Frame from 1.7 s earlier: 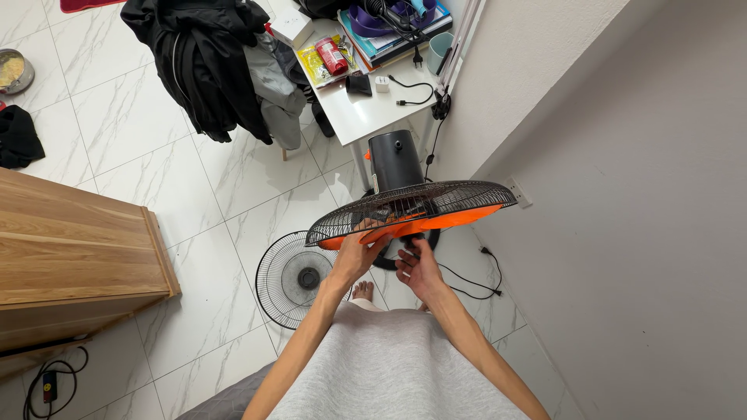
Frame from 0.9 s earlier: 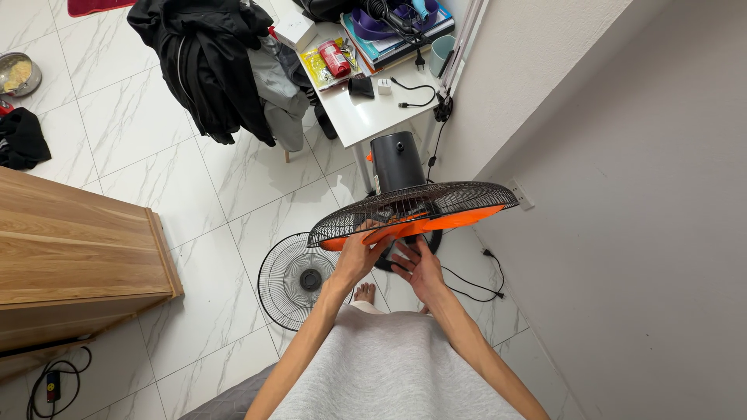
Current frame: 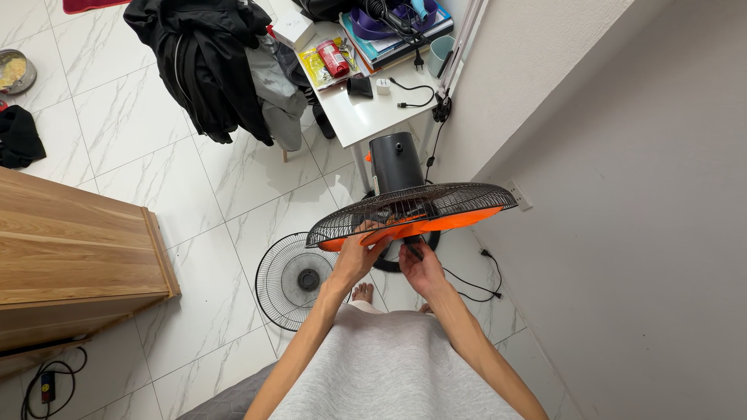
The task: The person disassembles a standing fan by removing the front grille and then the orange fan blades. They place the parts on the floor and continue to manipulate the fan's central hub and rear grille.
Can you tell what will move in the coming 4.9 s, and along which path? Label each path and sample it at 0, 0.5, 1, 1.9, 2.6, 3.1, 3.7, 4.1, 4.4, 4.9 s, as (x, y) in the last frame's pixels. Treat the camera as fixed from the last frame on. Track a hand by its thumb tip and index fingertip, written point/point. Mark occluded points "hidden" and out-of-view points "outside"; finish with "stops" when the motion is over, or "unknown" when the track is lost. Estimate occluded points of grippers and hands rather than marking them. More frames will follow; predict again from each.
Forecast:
black round blade locking cap: (411, 240) (412, 240) (411, 239) (413, 251) (404, 281) (357, 310) (291, 337) (277, 340) (290, 324) (311, 299)
orange fan blades: (409, 229) (411, 227) (409, 227) (408, 227) (419, 241) stops
left hand: (389, 239)/(389, 232) (391, 238)/(390, 232) (391, 239)/(390, 230) (387, 242)/(382, 229) (393, 287)/(375, 260) (369, 324)/(346, 299) (303, 349)/(276, 329) (285, 353)/(255, 335) (293, 333)/(267, 322) (312, 304)/(304, 301)
right hand: (422, 239)/(410, 242) (424, 238)/(397, 245) (422, 235)/(404, 246) (429, 247)/(416, 248) (412, 262)/(397, 269) (367, 294)/(359, 292) (305, 346)/(287, 324) (286, 334)/(281, 327) (300, 317)/(297, 314) (314, 294)/(313, 292)

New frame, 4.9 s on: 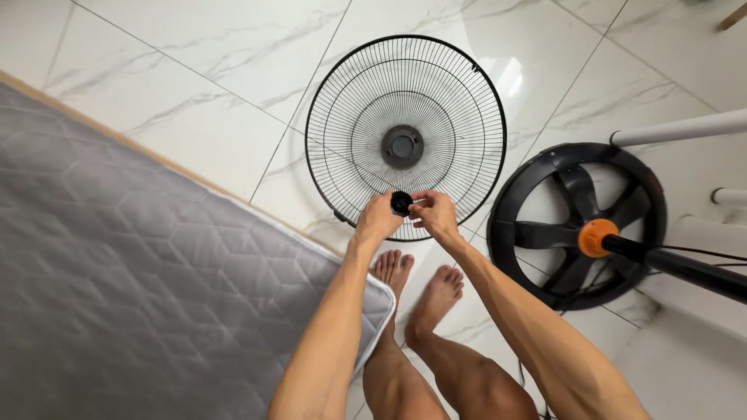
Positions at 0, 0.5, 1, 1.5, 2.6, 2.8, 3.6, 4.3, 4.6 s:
left hand: (397, 218)/(391, 196) (386, 213)/(383, 195) (496, 289)/(500, 245) unknown
right hand: (413, 206)/(411, 198) (408, 210)/(415, 194) (509, 286)/(505, 247) unknown

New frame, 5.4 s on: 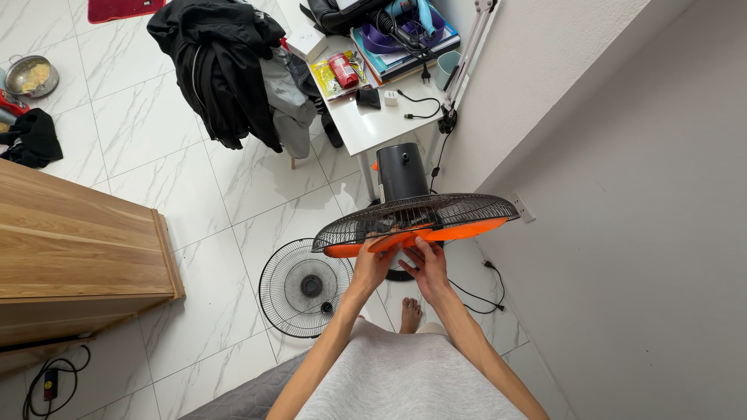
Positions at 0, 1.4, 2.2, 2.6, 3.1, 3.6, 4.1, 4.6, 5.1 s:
left hand: (398, 244)/(398, 236) (405, 244)/(403, 229) (407, 243)/(405, 229) (401, 244)/(402, 233) (412, 245)/(409, 231) (384, 246)/(387, 243) (367, 257)/(370, 254) (398, 257)/(402, 255) (389, 247)/(395, 245)
right hand: (418, 240)/(416, 239) (426, 238)/(418, 237) (429, 239)/(418, 235) (424, 238)/(419, 236) (432, 237)/(416, 237) (412, 241)/(432, 240) (414, 239)/(434, 238) (404, 245)/(435, 233) (400, 256)/(411, 243)

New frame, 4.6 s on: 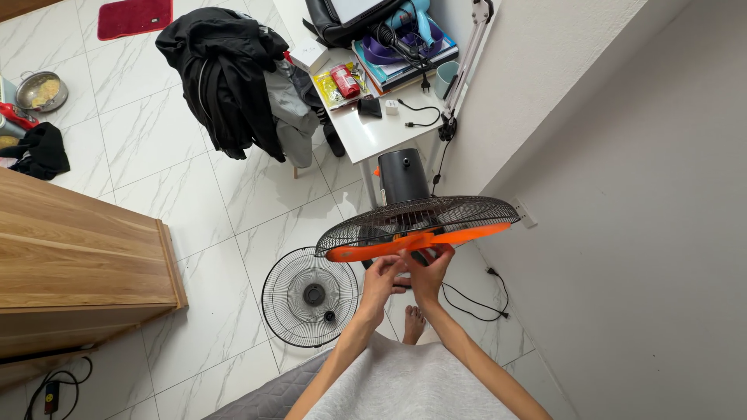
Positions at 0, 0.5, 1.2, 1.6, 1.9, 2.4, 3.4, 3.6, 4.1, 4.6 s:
left hand: (398, 263)/(402, 261) (389, 253)/(395, 251) (420, 265)/(413, 242) (393, 267)/(395, 261) (438, 252)/(440, 217) (464, 239)/(476, 212) stops
right hand: (404, 251)/(434, 239) (400, 261)/(411, 249) (424, 241)/(435, 236) (410, 244)/(437, 232) (420, 240)/(428, 229) (411, 247)/(432, 235) (424, 247)/(438, 234) (408, 249)/(435, 229) (413, 247)/(435, 232) (414, 247)/(433, 232)

